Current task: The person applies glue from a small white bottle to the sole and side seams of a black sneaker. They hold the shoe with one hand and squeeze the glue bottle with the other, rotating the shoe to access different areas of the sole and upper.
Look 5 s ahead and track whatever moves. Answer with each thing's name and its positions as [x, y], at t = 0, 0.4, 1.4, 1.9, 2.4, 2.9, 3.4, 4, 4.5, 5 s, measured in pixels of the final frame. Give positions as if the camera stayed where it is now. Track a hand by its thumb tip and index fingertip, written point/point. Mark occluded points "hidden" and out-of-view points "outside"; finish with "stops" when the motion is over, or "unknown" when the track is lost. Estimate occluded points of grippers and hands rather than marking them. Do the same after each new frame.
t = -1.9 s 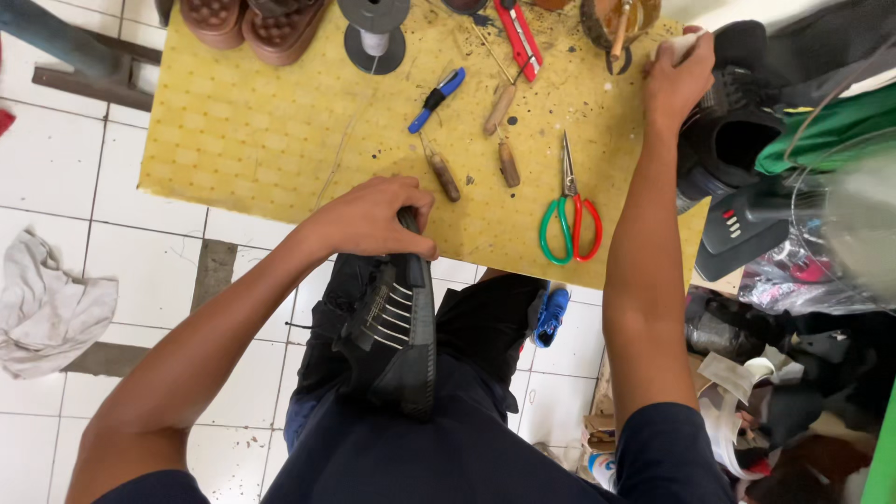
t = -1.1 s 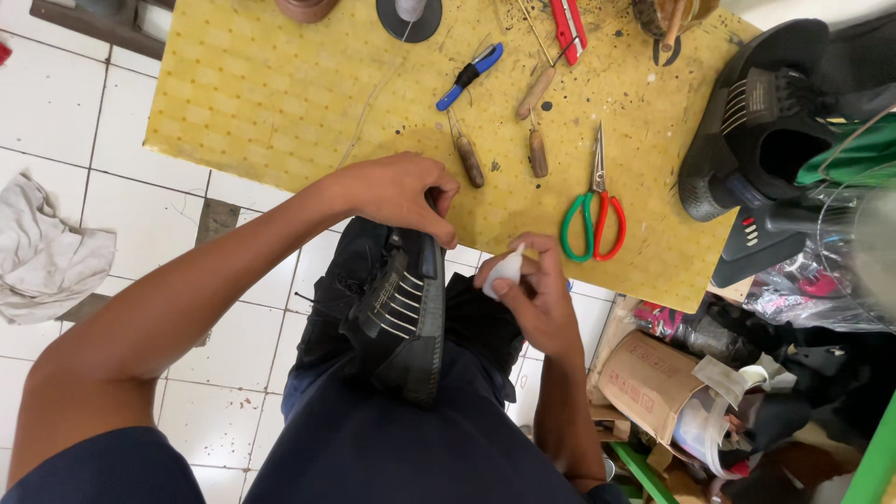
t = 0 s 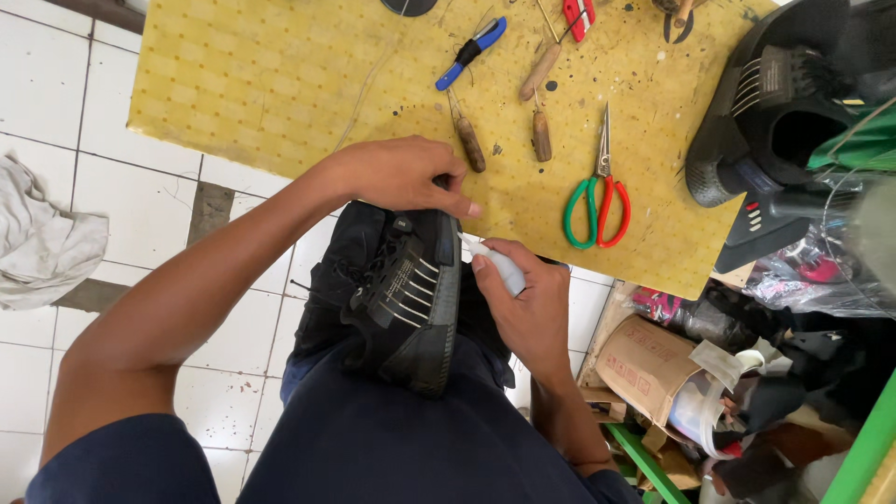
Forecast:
small white glue bottle: [500, 267] [499, 264] [487, 270] [475, 280] [472, 276] [473, 279] [471, 289] [469, 298] stops
left hand: [478, 221]/[445, 211] [474, 216]/[436, 211] [472, 215]/[441, 213] [466, 211]/[439, 210] [441, 244]/[451, 222] stops
right hand: [484, 262]/[480, 259] [480, 262]/[474, 259] [466, 280]/[464, 245] [440, 286]/[458, 238] [438, 281]/[454, 239] [440, 280]/[453, 240] [439, 282]/[455, 250] [437, 288]/[455, 258] [439, 286]/[452, 261] [441, 289]/[454, 269]

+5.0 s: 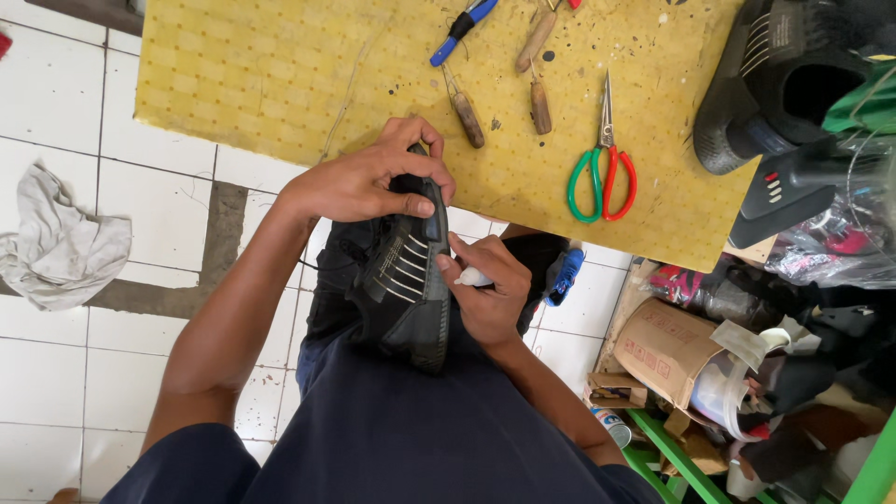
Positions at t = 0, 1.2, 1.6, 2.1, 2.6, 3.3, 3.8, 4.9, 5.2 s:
black sneaker with white stripes: [405, 270] [458, 255] [464, 269] [468, 275] [461, 284] [446, 292] [492, 315] [463, 315] [458, 324]
small white glue bottle: [472, 276] [547, 300] [574, 310] [579, 323] [577, 337] [547, 379] [661, 357] [628, 333] [632, 351]
left hand: [439, 224]/[447, 203] [471, 344]/[439, 214] [479, 364]/[450, 233] [470, 371]/[457, 255] [463, 385]/[454, 271] [415, 262]/[395, 165] [414, 385]/[398, 226] [449, 373]/[407, 267] [440, 336]/[423, 262]
right hand: [441, 264]/[451, 243] [518, 319]/[521, 279] [534, 322]/[526, 285] [535, 333]/[533, 321] [532, 347]/[524, 329] [514, 463]/[514, 353] [645, 418]/[643, 345] [584, 347]/[569, 306] [581, 365]/[557, 318]

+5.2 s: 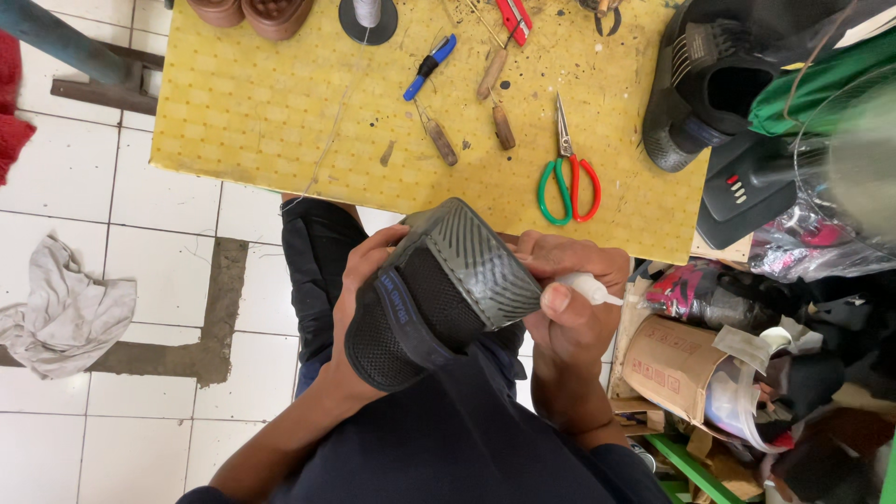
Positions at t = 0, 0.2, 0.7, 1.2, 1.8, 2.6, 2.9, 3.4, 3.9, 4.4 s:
black sneaker with white stripes: [438, 290] [426, 282] [402, 260] [396, 222] [386, 219] [392, 221] [337, 193] [335, 191] [310, 198] [397, 266]
small white glue bottle: [587, 288] [560, 282] [516, 258] [515, 272] [498, 273] [513, 289] [484, 294] [482, 291] [486, 282] [514, 281]
left hand: [425, 306]/[406, 247] [441, 317]/[424, 276] [416, 323]/[391, 271] [434, 323]/[413, 262] [427, 295]/[414, 253] [430, 308]/[419, 268] [374, 228]/[360, 204] [374, 208]/[356, 196] [337, 216]/[329, 210] [361, 278]/[421, 284]
right hand: [544, 305]/[522, 272] [528, 316]/[511, 260] [501, 276]/[482, 231] [482, 288]/[471, 258] [475, 306]/[466, 243] [477, 332]/[471, 244] [449, 365]/[451, 242] [445, 369]/[452, 229] [456, 352]/[450, 235] [460, 304]/[474, 251]

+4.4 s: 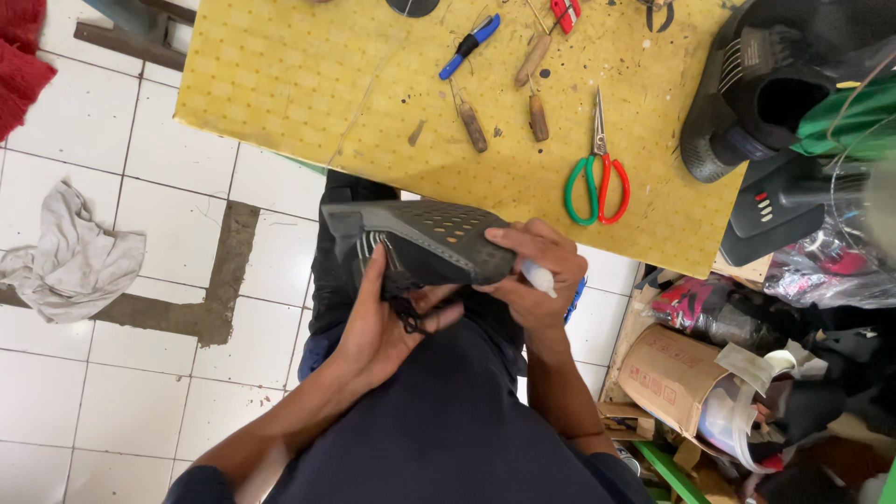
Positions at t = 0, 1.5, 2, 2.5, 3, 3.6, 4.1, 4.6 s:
black sneaker with white stripes: [417, 249] [440, 221] [438, 220] [439, 224] [440, 224] [436, 223] stops
small white glue bottle: [538, 277] [490, 221] [496, 221] [500, 220] [511, 221] [512, 208] [507, 204] [500, 207]
left hand: [379, 257]/[438, 270] [453, 193]/[448, 150] [452, 194]/[453, 146] [455, 194]/[455, 150] [459, 201]/[456, 147] [445, 193]/[452, 146] [442, 194]/[449, 147] [437, 188]/[446, 151]
right hand: [479, 294]/[499, 242] [481, 234]/[502, 219] [489, 223]/[490, 213] [489, 216]/[485, 211] [491, 215]/[492, 210] [486, 209]/[487, 202] [480, 206]/[481, 200] [497, 216]/[492, 203]

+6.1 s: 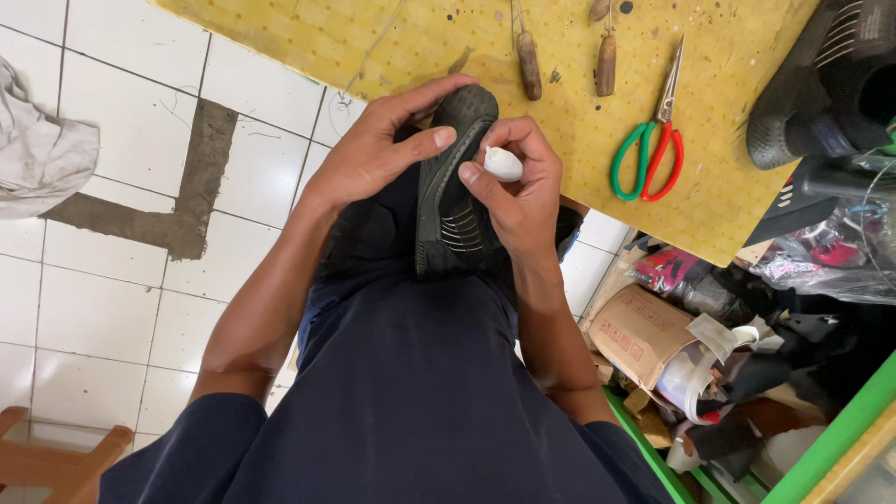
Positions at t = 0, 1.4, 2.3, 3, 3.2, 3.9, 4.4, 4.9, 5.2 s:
black sneaker with white stripes: [456, 189] [467, 213] [590, 342] [551, 276] [512, 236] [490, 246] [490, 244] [485, 243] [483, 242]
small white glue bottle: [503, 164] [520, 178] [662, 418] [639, 245] [601, 193] [560, 228] [539, 253] [525, 269] [525, 266]
left hand: [456, 140]/[474, 90] [462, 142]/[519, 84] [579, 340]/[684, 257] [579, 209]/[652, 150] [553, 166]/[613, 114] [513, 179]/[562, 135] [521, 176]/[568, 132] stops
right hand: [463, 171]/[489, 160] [476, 185]/[510, 172] [598, 407]/[632, 399] [591, 255]/[623, 237] [562, 205]/[602, 183] [545, 227]/[557, 212] [526, 240]/[532, 221] [506, 252]/[513, 236] [506, 253]/[515, 232]

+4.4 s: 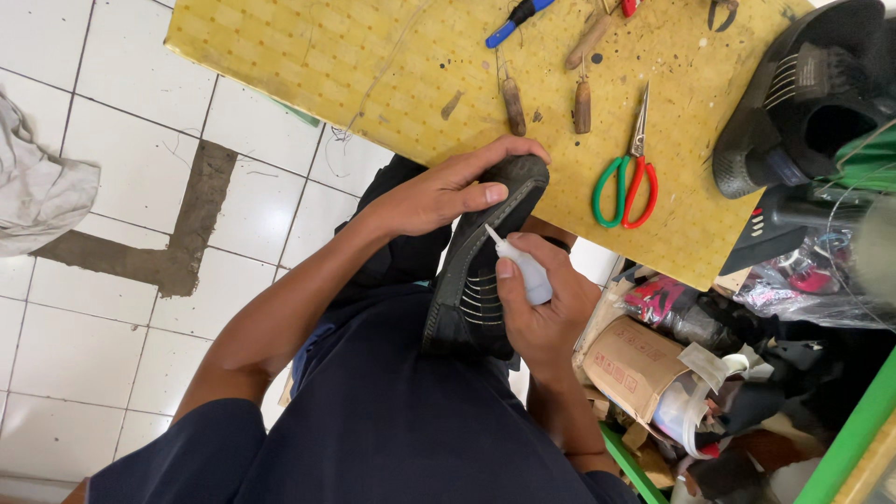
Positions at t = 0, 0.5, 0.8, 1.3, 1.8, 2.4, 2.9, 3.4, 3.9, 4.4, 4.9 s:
black sneaker with white stripes: [480, 263] [475, 261] [473, 261] [483, 264] [484, 265] [490, 271] [506, 250] [506, 280] [477, 279] [445, 283] [438, 291]
small white glue bottle: [525, 270] [513, 285] [513, 283] [542, 224] [547, 224] [590, 225] [603, 263] [615, 303] [594, 285] [570, 252] [499, 238]
left hand: [506, 199]/[546, 162] [510, 201]/[551, 162] [506, 198]/[547, 159] [499, 202]/[546, 157] [490, 207]/[546, 156] [498, 217]/[548, 149] [520, 270]/[515, 225] [529, 290]/[526, 265] [521, 265]/[538, 235] [492, 241]/[508, 209] [496, 246]/[506, 214]
right hand: [513, 258]/[518, 241] [495, 270]/[501, 255] [495, 271]/[502, 251] [507, 228]/[540, 209] [506, 224]/[545, 205] [516, 247]/[524, 206] [528, 254]/[547, 230] [532, 277]/[556, 256] [531, 261]/[558, 242] [541, 245]/[563, 216] [489, 250]/[495, 235]

